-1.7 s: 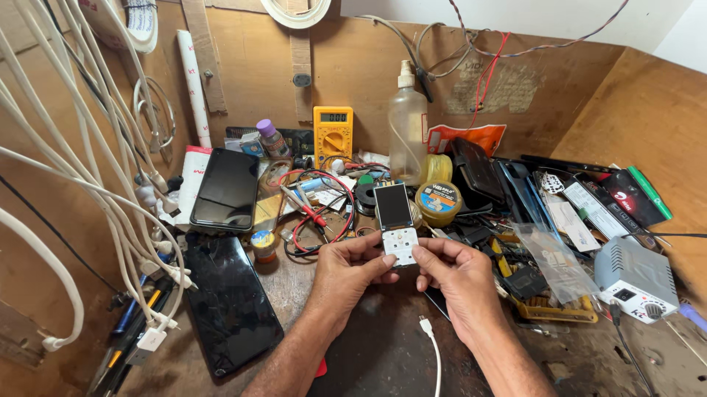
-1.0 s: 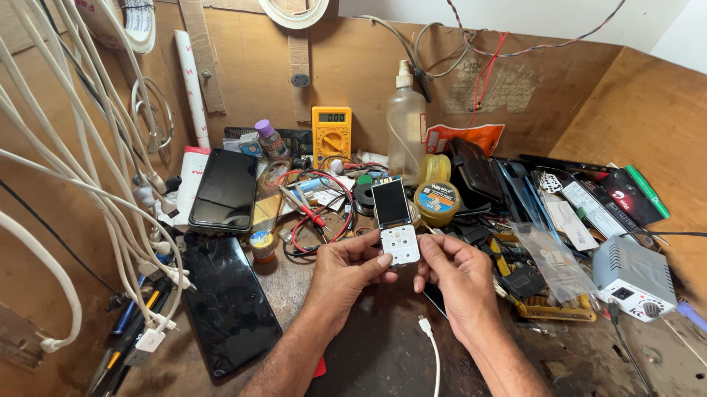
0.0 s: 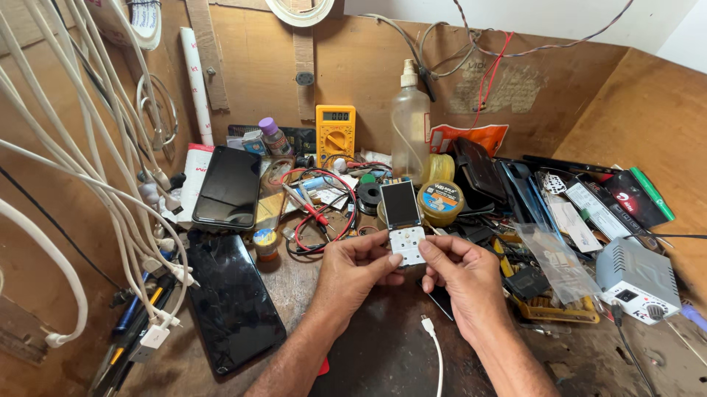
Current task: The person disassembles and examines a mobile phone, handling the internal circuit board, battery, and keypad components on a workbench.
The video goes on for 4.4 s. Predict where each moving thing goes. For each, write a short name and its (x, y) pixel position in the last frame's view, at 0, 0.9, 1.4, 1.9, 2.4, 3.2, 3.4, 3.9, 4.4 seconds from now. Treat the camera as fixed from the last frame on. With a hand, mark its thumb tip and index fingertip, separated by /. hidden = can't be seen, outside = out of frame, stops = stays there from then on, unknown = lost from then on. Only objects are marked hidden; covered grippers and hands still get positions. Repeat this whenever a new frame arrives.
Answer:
phone circuit board with screen: (403, 221) (384, 237) (385, 237) (388, 242) stops
white keypad membrane: (409, 246) (395, 261) (395, 262) (396, 269) (397, 270) (402, 266) (400, 269) stops
left hand: (396, 254)/(397, 236) (371, 231)/(381, 240) (372, 231)/(382, 241) (376, 237)/(385, 246) stops
right hand: (424, 247)/(419, 245) (397, 265)/(405, 247) (397, 266)/(405, 248) (393, 271)/(409, 253) (396, 270)/(405, 250) (403, 259)/(404, 258) (398, 265)/(401, 262) stops

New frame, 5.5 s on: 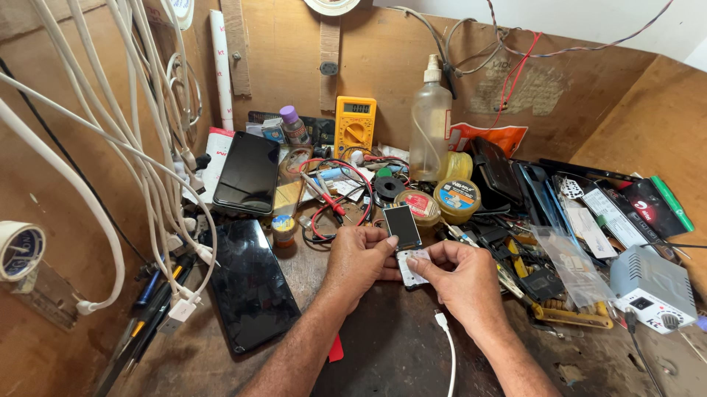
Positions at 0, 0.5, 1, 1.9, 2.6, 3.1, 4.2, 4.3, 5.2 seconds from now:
left hand: (395, 238)/(401, 243) (396, 238)/(401, 244) (397, 238)/(402, 243) (400, 241)/(404, 244) (402, 258)/(405, 242) (401, 254)/(403, 239) stops
right hand: (412, 261)/(418, 261) (411, 261)/(417, 261) (410, 262)/(418, 263) (412, 262)/(420, 262) (412, 263)/(419, 263) (413, 260)/(419, 259) (427, 253)/(431, 258) stops

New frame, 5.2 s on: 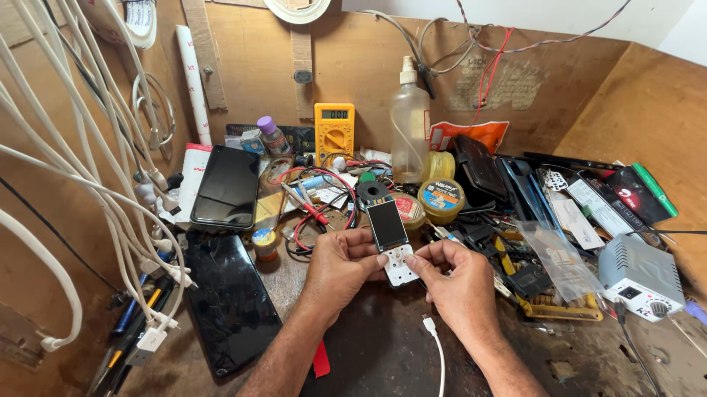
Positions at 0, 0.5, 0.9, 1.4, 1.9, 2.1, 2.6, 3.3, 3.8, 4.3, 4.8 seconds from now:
phone circuit board with screen: (390, 237) (395, 236) (402, 230) (407, 227) (393, 237) (390, 240) (388, 245) stops
white keypad membrane: (400, 265) (403, 264) (408, 258) (411, 254) (402, 264) (400, 266) (398, 272) (404, 270) (400, 273) stops
left hand: (386, 257)/(389, 238) (388, 255)/(392, 236) (396, 244)/(402, 236) (401, 262)/(406, 252) (379, 232)/(389, 238) (378, 236)/(383, 246) (380, 242)/(382, 247) stops
right hand: (410, 258)/(415, 262) (414, 258)/(414, 261) (422, 253)/(419, 258) (427, 252)/(424, 255) (416, 258)/(415, 260) (405, 261)/(410, 255) (398, 269)/(413, 265) (402, 263)/(406, 263) (396, 267)/(403, 265) stops

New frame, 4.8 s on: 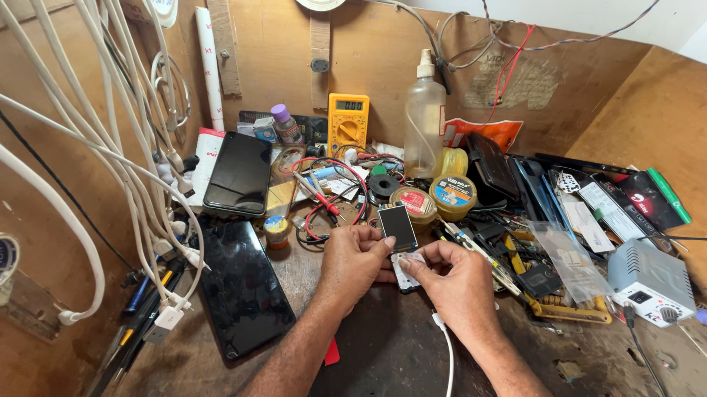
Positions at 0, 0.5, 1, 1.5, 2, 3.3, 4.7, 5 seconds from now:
left hand: (394, 239)/(395, 242) (393, 240)/(393, 244) (392, 240)/(393, 244) (392, 240)/(394, 244) (400, 255)/(398, 243) (397, 267)/(399, 240) (399, 270)/(394, 226) (402, 267)/(395, 219)
right hand: (404, 261)/(413, 263) (404, 261)/(412, 264) (404, 262)/(411, 264) (403, 261)/(412, 264) (404, 261)/(412, 265) (411, 261)/(416, 262) (419, 254)/(421, 259) (421, 252)/(429, 255)

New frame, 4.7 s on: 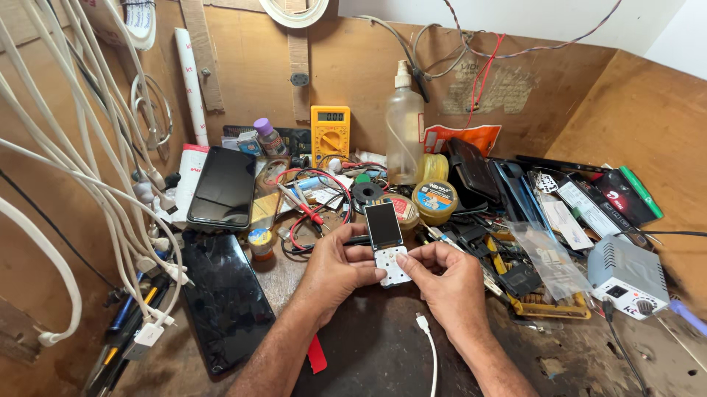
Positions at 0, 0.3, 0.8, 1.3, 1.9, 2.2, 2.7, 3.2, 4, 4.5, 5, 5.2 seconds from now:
left hand: (382, 274)/(377, 231) (385, 271)/(377, 224) (389, 250)/(387, 246) (384, 248)/(381, 252) (386, 249)/(384, 252) (379, 235)/(387, 249) (368, 235)/(376, 247) (371, 242)/(376, 248) (372, 243)/(372, 254) stops
right hand: (401, 257)/(404, 262) (403, 255)/(412, 258) (411, 257)/(410, 257) (420, 249)/(409, 251) (422, 245)/(408, 249) (409, 256)/(406, 249) (397, 262)/(406, 257) (396, 261)/(397, 260) (390, 269)/(396, 264) stops

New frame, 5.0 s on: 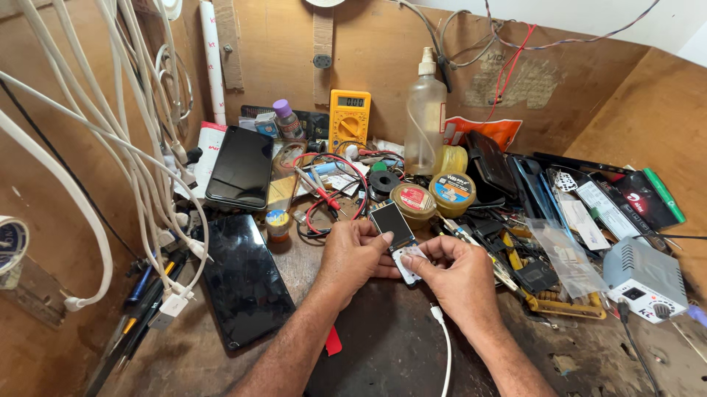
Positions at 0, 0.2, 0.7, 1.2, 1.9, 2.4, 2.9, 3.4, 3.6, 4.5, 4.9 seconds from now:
phone circuit board with screen: (397, 237) (397, 237) (396, 238) (395, 238) (399, 238) (405, 235) (414, 226) (410, 216) stops
white keypad membrane: (411, 264) (410, 264) (409, 263) (408, 263) (410, 262) (417, 261) (422, 255) (417, 243) stops
left hand: (390, 232)/(391, 243) (390, 232)/(389, 243) (390, 232)/(391, 243) (390, 233)/(387, 243) (395, 258)/(398, 238) (397, 256)/(404, 231) (412, 252)/(409, 251) (407, 249)/(407, 239) stops
right hand: (406, 260)/(413, 257) (406, 260)/(413, 257) (405, 260)/(413, 259) (404, 260)/(412, 259) (403, 259)/(413, 256) (418, 251)/(426, 245) (432, 241)/(431, 244) (433, 250)/(428, 244) (434, 249)/(430, 241) (430, 250)/(426, 243) (436, 244)/(428, 243)

